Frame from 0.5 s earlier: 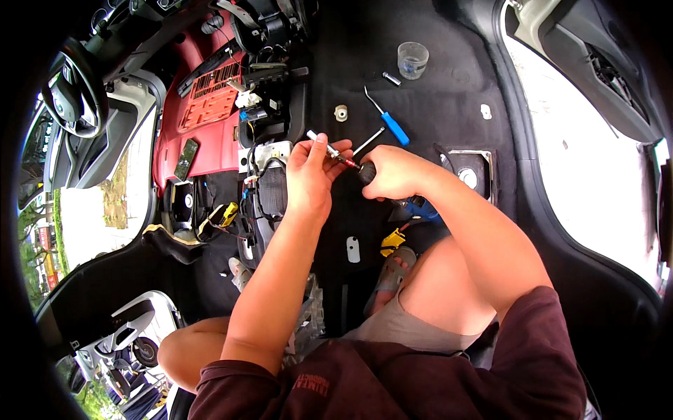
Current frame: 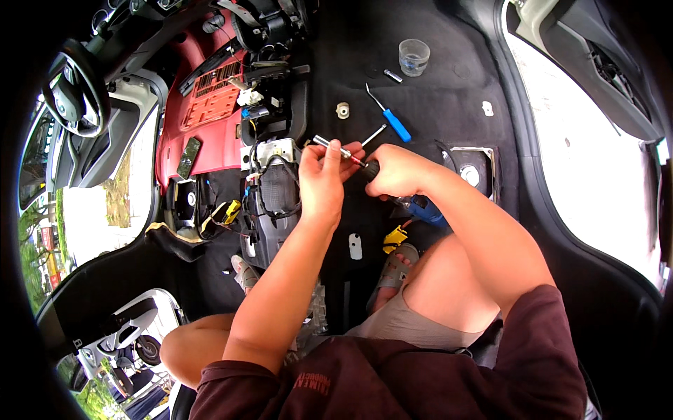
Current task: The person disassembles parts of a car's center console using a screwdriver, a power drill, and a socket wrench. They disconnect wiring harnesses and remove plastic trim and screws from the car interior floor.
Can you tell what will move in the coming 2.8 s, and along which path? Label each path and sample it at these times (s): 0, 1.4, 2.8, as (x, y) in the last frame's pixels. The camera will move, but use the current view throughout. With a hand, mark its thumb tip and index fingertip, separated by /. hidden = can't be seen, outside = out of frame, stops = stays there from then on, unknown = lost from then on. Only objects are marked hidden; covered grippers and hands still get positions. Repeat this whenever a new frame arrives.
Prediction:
blue cordless power drill: (408, 191) (395, 175) (405, 171)
silver socket bit with red band: (339, 150) hidden (324, 156)
left hand: (334, 139)/(336, 149) (404, 194)/(377, 164) (275, 152)/(280, 138)
right hand: (373, 192)/(378, 190) (397, 181)/(379, 162) (393, 156)/(386, 161)

